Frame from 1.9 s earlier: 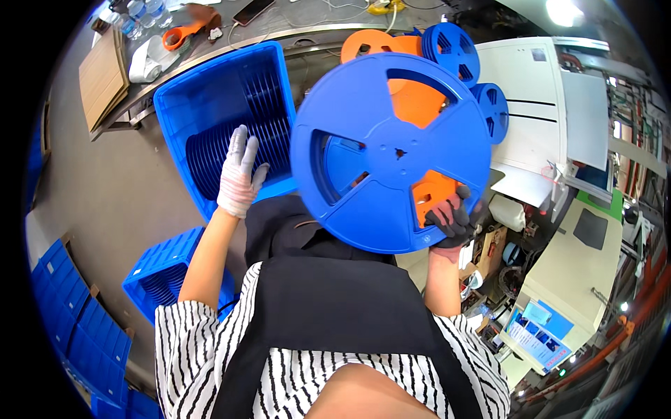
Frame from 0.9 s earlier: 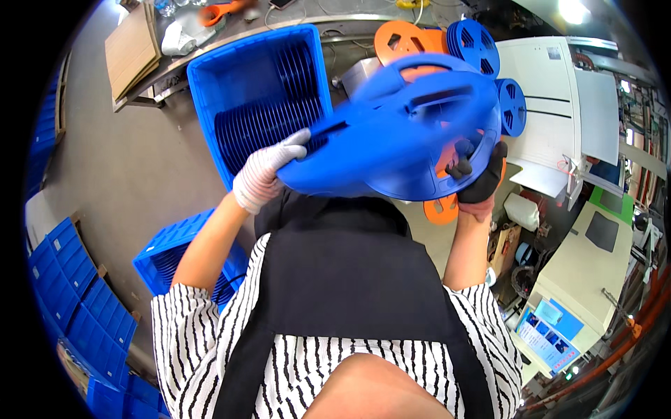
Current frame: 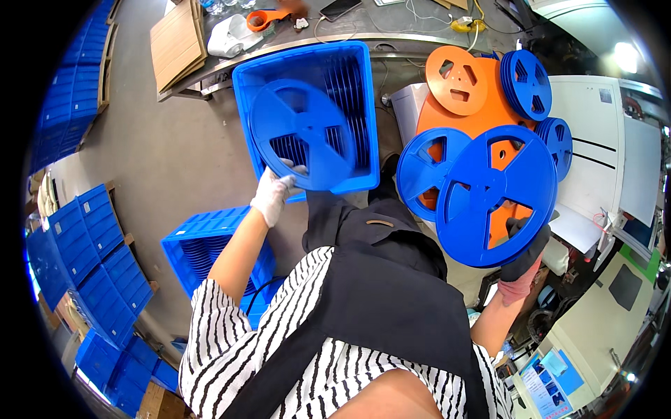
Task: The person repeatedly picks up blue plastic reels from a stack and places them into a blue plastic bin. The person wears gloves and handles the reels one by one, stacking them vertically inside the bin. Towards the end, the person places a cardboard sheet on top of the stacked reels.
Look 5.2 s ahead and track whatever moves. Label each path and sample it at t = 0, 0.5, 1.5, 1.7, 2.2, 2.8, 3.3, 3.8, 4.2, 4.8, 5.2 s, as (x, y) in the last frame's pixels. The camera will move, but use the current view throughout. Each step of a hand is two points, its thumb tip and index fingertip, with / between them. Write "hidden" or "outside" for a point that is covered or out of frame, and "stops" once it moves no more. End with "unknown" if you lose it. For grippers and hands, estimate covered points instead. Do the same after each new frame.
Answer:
blue plastic reel: (302, 134) (317, 109) hidden hidden hidden hidden hidden hidden hidden hidden hidden
blue plastic reel: (495, 194) (499, 178) (440, 179) (438, 191) (432, 200) (449, 200) (405, 178) (348, 142) (289, 116) (325, 113) hidden
left hand: (292, 178)/(290, 163) (319, 136)/(317, 125) (345, 189)/(373, 187) (338, 198)/(369, 193) (375, 240)/(396, 216) (348, 228)/(378, 217) (339, 223)/(345, 207) (302, 186)/(305, 175) (290, 140)/(285, 134) (319, 132)/(305, 119) (306, 190)/(288, 168)
right hand: (526, 228)/(525, 222) (536, 216)/(521, 213) (514, 224)/(498, 209) (517, 231)/(499, 216) (513, 248)/(494, 238) (530, 245)/(512, 225) (531, 218)/(503, 194) (487, 215)/(473, 205) (457, 214)/(447, 208) (447, 215)/(440, 207) (394, 213)/(415, 200)

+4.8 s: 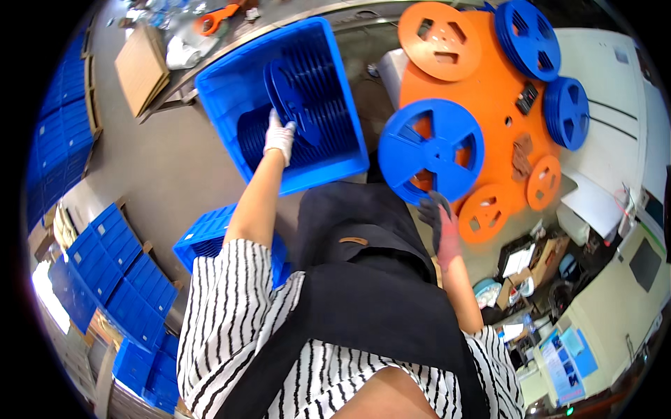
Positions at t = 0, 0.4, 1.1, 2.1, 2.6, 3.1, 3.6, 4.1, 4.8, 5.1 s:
stack of blue plastic reels: (432, 152) (432, 152) (437, 149) (296, 203) (327, 177) (375, 195) (417, 189) (444, 181) (452, 181) (454, 184)
blue plastic reel: hidden hidden hidden hidden hidden (251, 143) (256, 133) (250, 127) (280, 102) hidden
left hand: (290, 125)/(275, 113) (285, 188)/(265, 167) (266, 205)/(255, 181) (334, 267)/(330, 227) (255, 249)/(258, 225) (238, 227)/(239, 217) (235, 209)/(240, 194) (260, 153)/(259, 146) (289, 126)/(284, 121) (286, 124)/(272, 129)
right hand: (437, 205)/(430, 194) (385, 199)/(407, 182) (403, 188)/(412, 174) (404, 237)/(385, 217) (431, 210)/(414, 187) (446, 217)/(408, 190) (485, 213)/(457, 192) (494, 210)/(474, 197) (495, 212)/(476, 199) (524, 232)/(493, 208)

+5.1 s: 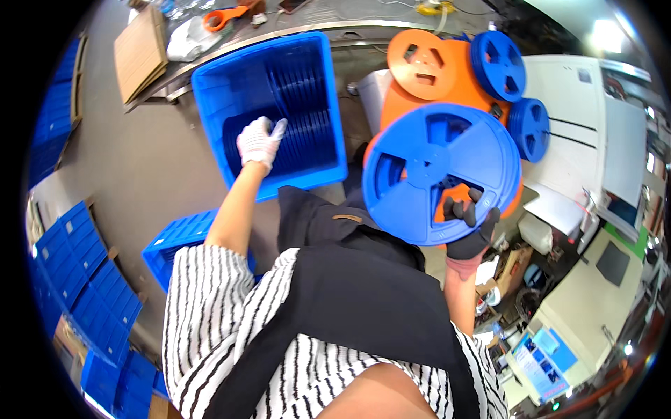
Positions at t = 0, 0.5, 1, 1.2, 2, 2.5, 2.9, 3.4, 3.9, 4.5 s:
stack of blue plastic reels: (440, 174) (410, 179) (380, 186) (411, 178) (414, 193) (422, 196) (432, 179) (391, 164) (367, 164) (344, 174)
blue plastic reel: hidden hidden hidden (327, 128) (235, 148) (263, 110) (275, 105) hidden hidden hidden
left hand: (283, 125)/(268, 129) (277, 165)/(272, 151) (283, 206)/(295, 195) (275, 213)/(278, 203) (245, 185)/(243, 177) (270, 137)/(267, 133) (276, 141)/(255, 122) (295, 180)/(318, 177) (277, 193)/(289, 183) (340, 152)/(341, 111)
right hand: (499, 211)/(472, 194) (501, 234)/(484, 219) (487, 217)/(455, 193) (476, 202)/(442, 178) (448, 198)/(427, 192) (453, 207)/(434, 206) (485, 222)/(452, 214) (488, 216)/(460, 209) (483, 206)/(448, 197) (457, 206)/(422, 211)

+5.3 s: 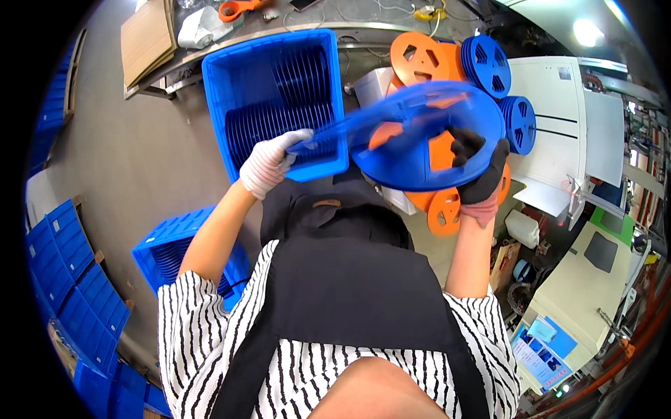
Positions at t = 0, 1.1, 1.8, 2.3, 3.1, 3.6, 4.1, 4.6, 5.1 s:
blue plastic reel: (377, 117) (244, 108) hidden hidden hidden hidden hidden hidden hidden
blue plastic reel: hidden (423, 154) (425, 134) (395, 132) (327, 109) (303, 113) (238, 112) (265, 103) hidden
left hand: (297, 155)/(309, 141) (251, 131)/(245, 128) (277, 128)/(265, 100) (306, 143)/(327, 128) (240, 131)/(254, 163) (223, 138)/(239, 167) (227, 111)/(236, 130) (258, 96)/(263, 112) (272, 138)/(272, 160)
right hand: (503, 143)/(464, 132) (465, 167)/(439, 166) (490, 178)/(461, 167) (485, 173)/(459, 164) (481, 141)/(454, 139) (452, 151)/(428, 147) (406, 169)/(382, 176) (400, 173)/(378, 181) (439, 127)/(427, 130)

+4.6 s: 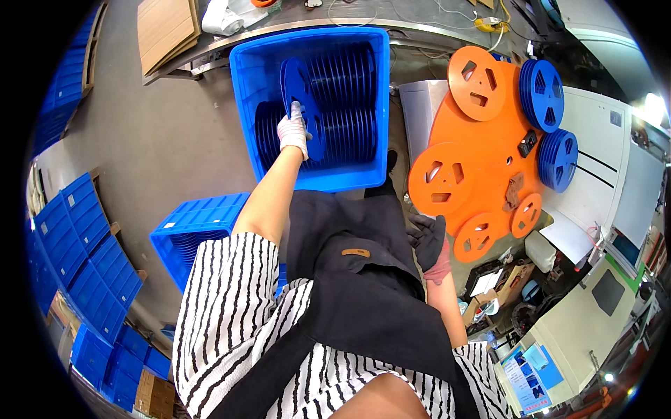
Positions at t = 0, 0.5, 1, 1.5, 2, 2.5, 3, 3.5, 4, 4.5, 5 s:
stack of blue plastic reels: (541, 95) (541, 95) (540, 92) (548, 97) (473, 151) (386, 204) (416, 185) (462, 209) (457, 213) (462, 210) (470, 212)
blue plastic reel: hidden hidden hidden hidden hidden hidden hidden (340, 188) (309, 160) (271, 118) (298, 111)
left hand: (294, 101)/(299, 118) (308, 147)/(306, 168) (379, 207)/(374, 214) (370, 187)/(364, 194) (337, 142)/(324, 114) (326, 202)/(320, 157) (312, 245)/(332, 233) (293, 261)/(292, 242) (272, 228)/(270, 210) (276, 148)/(273, 141) (306, 141)/(279, 122)
right hand: (442, 216)/(418, 218) (488, 161)/(475, 161) (513, 73)/(532, 73) (541, 101)/(547, 98) (546, 215)/(541, 195) (483, 257)/(476, 241) (517, 244)/(500, 220) (513, 229)/(495, 215) (509, 237)/(493, 225) (502, 239)/(490, 227) (506, 247)/(496, 233)

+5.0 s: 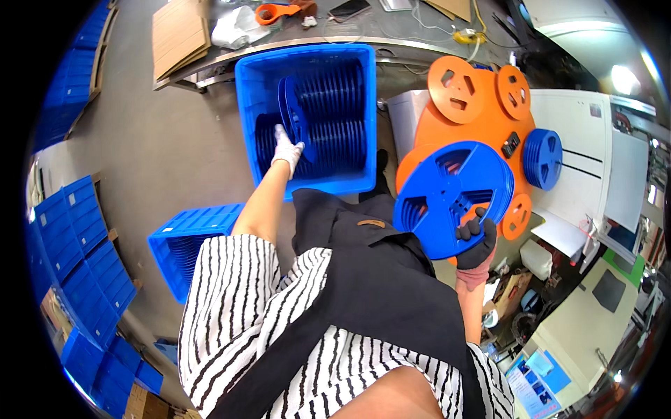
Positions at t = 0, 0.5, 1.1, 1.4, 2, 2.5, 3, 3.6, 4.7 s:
stack of blue plastic reels: (454, 199) (452, 177) (463, 184) (462, 183) (432, 182) (443, 185) (451, 169) (450, 187) (456, 177)
blue plastic reel: hidden hidden (392, 130) (355, 141) (267, 133) (288, 116) hidden hidden hidden
blue plastic reel: hidden hidden hidden hidden hidden hidden hidden (424, 171) (278, 130)
left hand: (302, 145)/(278, 127) (349, 167)/(368, 154) (330, 196)/(338, 185) (306, 204)/(309, 197) (275, 173)/(275, 164) (293, 147)/(290, 138) (336, 164)/(349, 139) (343, 191)/(354, 184) (272, 173)/(272, 165)
right hand: (489, 223)/(479, 211) (521, 232)/(512, 214) (509, 192)/(487, 173) (499, 189)/(480, 173) (478, 189)/(459, 180) (485, 199)/(466, 189) (520, 217)/(504, 193) (517, 205)/(495, 180) (499, 196)/(484, 185)

